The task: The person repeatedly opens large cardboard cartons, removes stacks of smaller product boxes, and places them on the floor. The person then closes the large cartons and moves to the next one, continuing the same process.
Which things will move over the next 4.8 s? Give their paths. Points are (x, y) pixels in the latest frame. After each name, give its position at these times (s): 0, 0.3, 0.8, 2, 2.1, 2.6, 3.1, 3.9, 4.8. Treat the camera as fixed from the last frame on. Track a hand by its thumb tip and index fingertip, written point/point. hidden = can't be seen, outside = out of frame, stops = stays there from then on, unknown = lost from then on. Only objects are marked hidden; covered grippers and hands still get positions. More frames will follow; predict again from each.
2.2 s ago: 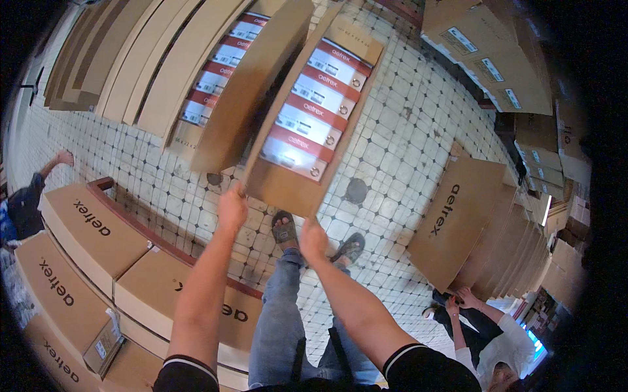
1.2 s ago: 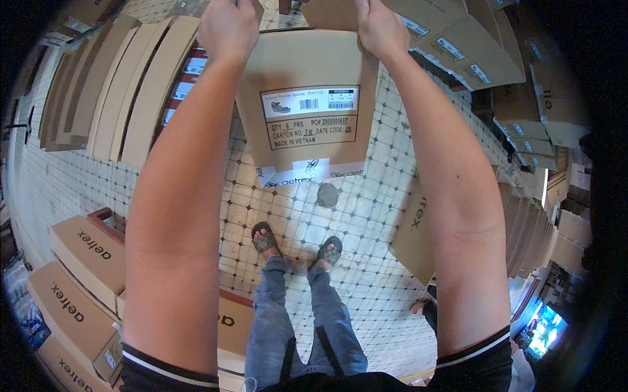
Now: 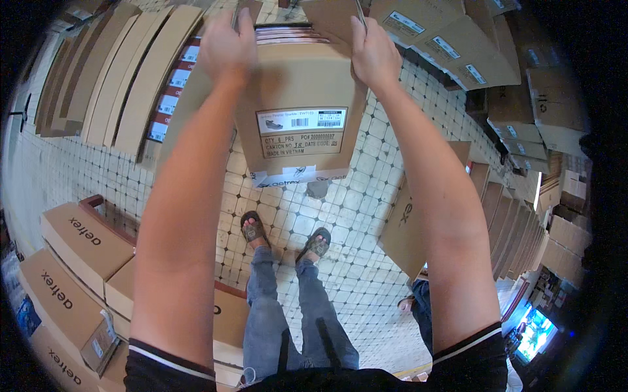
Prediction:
open Aetrex carton of shoe boxes: (302, 98) (299, 114) (294, 140) (297, 159) (297, 160) (295, 157) (296, 158) (292, 153) (293, 149)
left hand: (244, 14)/(234, 17) (273, 191)/(262, 176) (285, 198)/(269, 184) (272, 200)/(263, 183) (273, 201)/(264, 184) (271, 202)/(263, 184) (271, 203)/(265, 187) (269, 206)/(263, 188) (273, 212)/(261, 191)
right hand: (354, 22)/(360, 26) (337, 187)/(348, 170) (301, 207)/(305, 193) (303, 246)/(310, 236) (303, 249)/(310, 238) (319, 216)/(323, 207) (334, 191)/(339, 185) (335, 193)/(338, 186) (336, 191)/(349, 179)

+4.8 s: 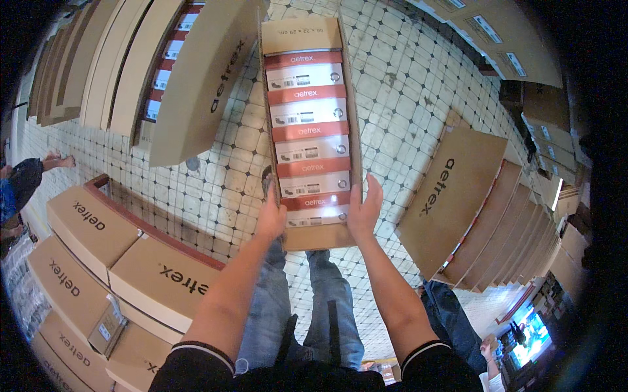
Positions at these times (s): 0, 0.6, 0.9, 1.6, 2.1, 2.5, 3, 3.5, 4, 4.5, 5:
open Aetrex carton of shoe boxes: (309, 132) (321, 133) (320, 121) (313, 125) (385, 153) (424, 177) stops
open Aetrex carton of shoe boxes: (191, 73) (191, 73) (191, 73) (191, 73) (191, 73) (191, 73) (191, 73) (197, 72) (241, 37) (234, 21) (232, 19)
left hand: (281, 205)/(268, 180) (291, 216)/(275, 191) (293, 218)/(276, 193) (283, 214)/(271, 187) (342, 218)/(340, 193) (387, 310)/(393, 296) (173, 190)/(168, 185) (151, 150)/(148, 137) (155, 58)/(150, 39) outside outside
right hand: (357, 185)/(374, 172) (332, 31)/(319, 35) outside (356, 148)/(367, 156) (440, 186)/(443, 190) (447, 290)/(449, 288) (243, 235)/(254, 221) (187, 153)/(202, 149) (269, 11)/(295, 22) outside outside

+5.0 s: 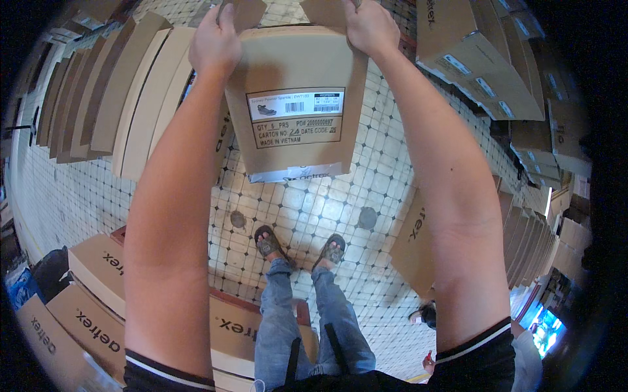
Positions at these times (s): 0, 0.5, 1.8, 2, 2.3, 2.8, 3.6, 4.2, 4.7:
open Aetrex carton of shoe boxes: (296, 96) (305, 137) (304, 173) (300, 171) (300, 174) (302, 161) (313, 155) (306, 142) (303, 149)
left hand: (229, 5)/(220, 9) (284, 218)/(272, 204) (277, 208)/(268, 190) (276, 209)/(267, 192) (276, 209)/(267, 192) (284, 215)/(270, 194) (291, 228)/(277, 206) (285, 226)/(274, 204) (284, 222)/(272, 197)
right hand: outside/(357, 6) (352, 207)/(362, 191) (342, 241)/(343, 238) (357, 243)/(356, 242) (369, 254)/(366, 254) (342, 152)/(337, 150) (315, 70)/(312, 79) (304, 65)/(313, 57) (346, 179)/(351, 175)

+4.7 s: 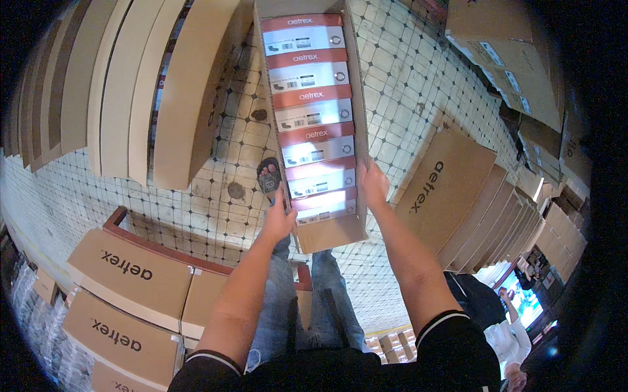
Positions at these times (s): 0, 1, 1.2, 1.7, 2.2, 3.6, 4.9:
open Aetrex carton of shoe boxes: (312, 122) (309, 116) (308, 119) (312, 147) (326, 158) (346, 142) (411, 192)
left hand: (294, 209)/(279, 182) (293, 212)/(279, 185) (288, 213)/(276, 190) (285, 198)/(274, 183) (292, 236)/(282, 235) (299, 238)/(293, 238) (182, 213)/(175, 199)
right hand: (362, 164)/(366, 158) (369, 164)/(371, 160) (366, 161)/(368, 157) (358, 169)/(361, 161) (382, 209)/(385, 208) (392, 140)/(395, 138) (191, 190)/(195, 180)

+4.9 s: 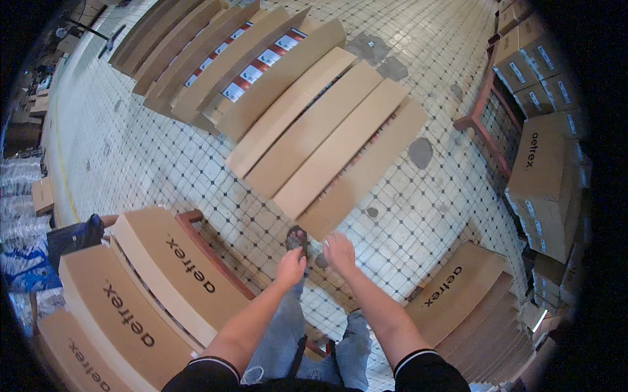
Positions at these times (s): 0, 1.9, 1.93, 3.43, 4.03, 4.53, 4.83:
open Aetrex carton of shoe boxes: (351, 162) (411, 174) (412, 173) (389, 214) (377, 205) (388, 201) (382, 205)
left hand: (304, 259)/(299, 246) (434, 97)/(428, 78) (434, 97)/(427, 79) (382, 264)/(384, 254) (387, 144)/(386, 152) (404, 114)/(403, 118) (398, 203)/(401, 193)
right hand: (323, 246)/(328, 240) (498, 110)/(499, 116) (499, 110)/(500, 116) (367, 277)/(365, 277) (351, 267)/(354, 267) (353, 278)/(355, 281) (352, 293)/(352, 297)

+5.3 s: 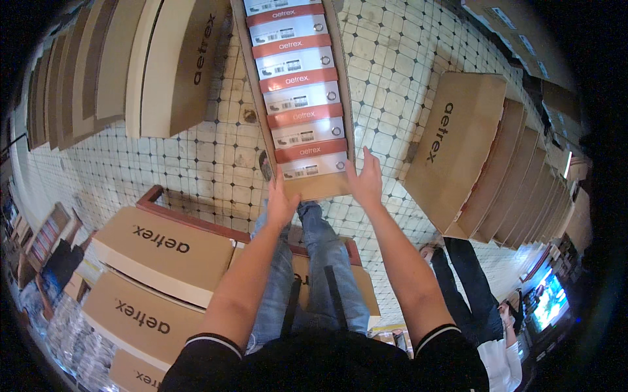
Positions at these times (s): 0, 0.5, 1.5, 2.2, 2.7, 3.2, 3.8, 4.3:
open Aetrex carton of shoe boxes: (296, 93) (303, 110) (301, 110) (299, 95) (296, 80) (295, 74) (291, 67) (294, 68)
left hand: (297, 197)/(277, 166) (299, 195)/(276, 162) (299, 193)/(275, 162) (299, 193)/(277, 164) (299, 196)/(279, 166) (301, 199)/(285, 171) (283, 168)/(269, 136) (264, 111)/(257, 99)
right hand: (349, 164)/(360, 152) (350, 157)/(355, 148) (351, 158)/(355, 148) (350, 159)/(356, 149) (348, 160)/(356, 150) (352, 165)/(357, 153) (349, 136)/(358, 127) (347, 73)/(360, 83)

